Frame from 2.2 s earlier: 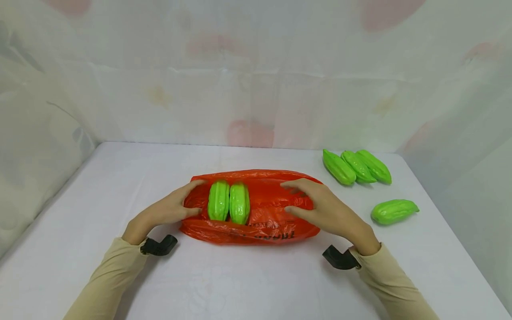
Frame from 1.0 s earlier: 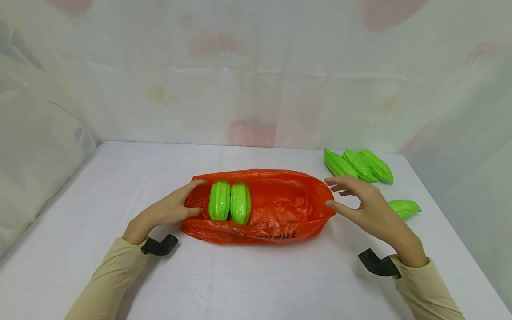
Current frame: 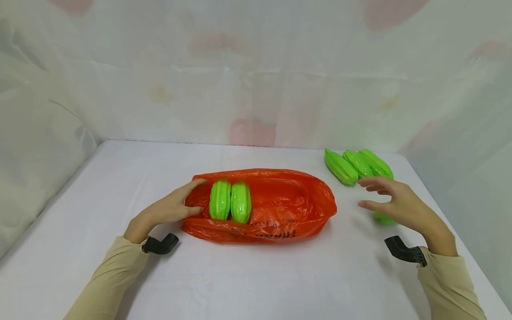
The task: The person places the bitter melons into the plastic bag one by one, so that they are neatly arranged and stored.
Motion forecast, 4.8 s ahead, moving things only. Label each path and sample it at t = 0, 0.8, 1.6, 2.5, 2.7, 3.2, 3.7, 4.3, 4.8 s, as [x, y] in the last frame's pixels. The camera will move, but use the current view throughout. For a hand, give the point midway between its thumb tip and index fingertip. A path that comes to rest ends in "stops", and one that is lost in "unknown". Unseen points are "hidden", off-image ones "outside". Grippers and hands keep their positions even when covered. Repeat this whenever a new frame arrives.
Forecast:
green bitter melon: [390, 215] [390, 215] [392, 211] [376, 203] [374, 203] [372, 205] [372, 204] [366, 200] [361, 198]
right hand: [354, 194] [371, 207] [381, 215] [365, 203] [362, 202] [365, 206] [361, 202] [356, 196] [352, 193]

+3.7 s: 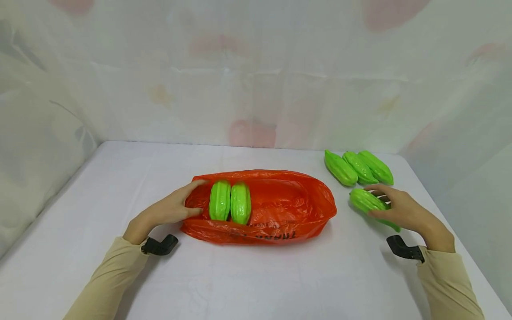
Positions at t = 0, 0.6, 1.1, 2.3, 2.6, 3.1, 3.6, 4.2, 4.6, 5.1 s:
green bitter melon: [372, 205] [366, 201] [361, 199] [351, 198] [349, 198] [339, 199] [325, 200] [307, 193] [294, 191] [279, 193]
right hand: [361, 203] [355, 197] [352, 194] [341, 196] [339, 197] [330, 199] [315, 200] [297, 192] [284, 189] [268, 190]

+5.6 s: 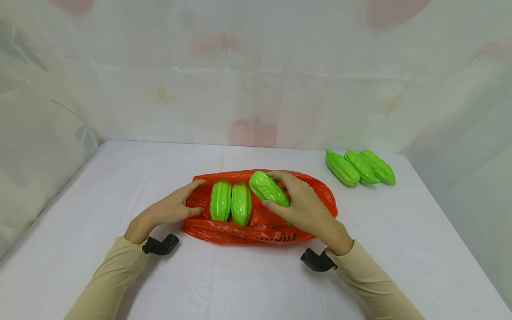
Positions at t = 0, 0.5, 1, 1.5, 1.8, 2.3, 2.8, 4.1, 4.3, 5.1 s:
green bitter melon: [270, 193] [266, 199] [265, 204] [267, 204] [262, 207] stops
right hand: [260, 189] [255, 195] [257, 196] [260, 193] [258, 194] [254, 200] [257, 199] [281, 185] [287, 182] [314, 161]

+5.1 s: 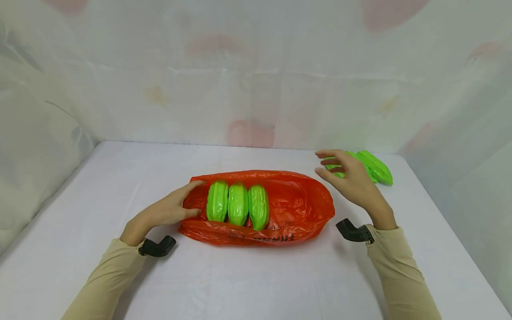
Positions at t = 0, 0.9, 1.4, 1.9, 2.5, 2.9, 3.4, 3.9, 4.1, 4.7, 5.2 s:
right hand: [312, 163] [323, 161] [328, 164] [331, 167] [333, 171] [335, 173] [331, 173] [330, 175] [329, 174] [331, 171] [331, 167]

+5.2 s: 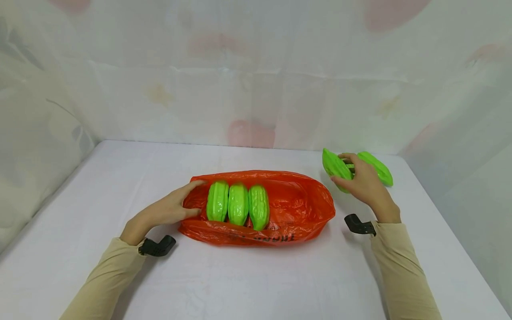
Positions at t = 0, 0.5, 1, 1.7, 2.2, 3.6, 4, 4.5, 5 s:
green bitter melon: [337, 169] [335, 165] [332, 162] [320, 166] [303, 176] [277, 196] [277, 201] [279, 202] [280, 203]
right hand: [331, 167] [330, 163] [326, 162] [313, 167] [296, 177] [270, 195] [270, 201] [272, 202] [271, 197]

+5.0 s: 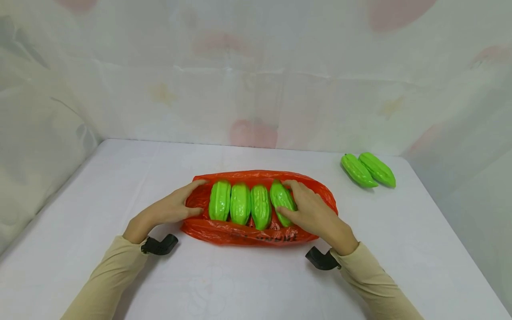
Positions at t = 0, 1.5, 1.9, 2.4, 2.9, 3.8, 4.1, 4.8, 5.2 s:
right hand: [274, 197] [274, 198] [284, 192] [297, 182] [312, 169] [334, 162] [338, 163] [346, 168] [349, 171]

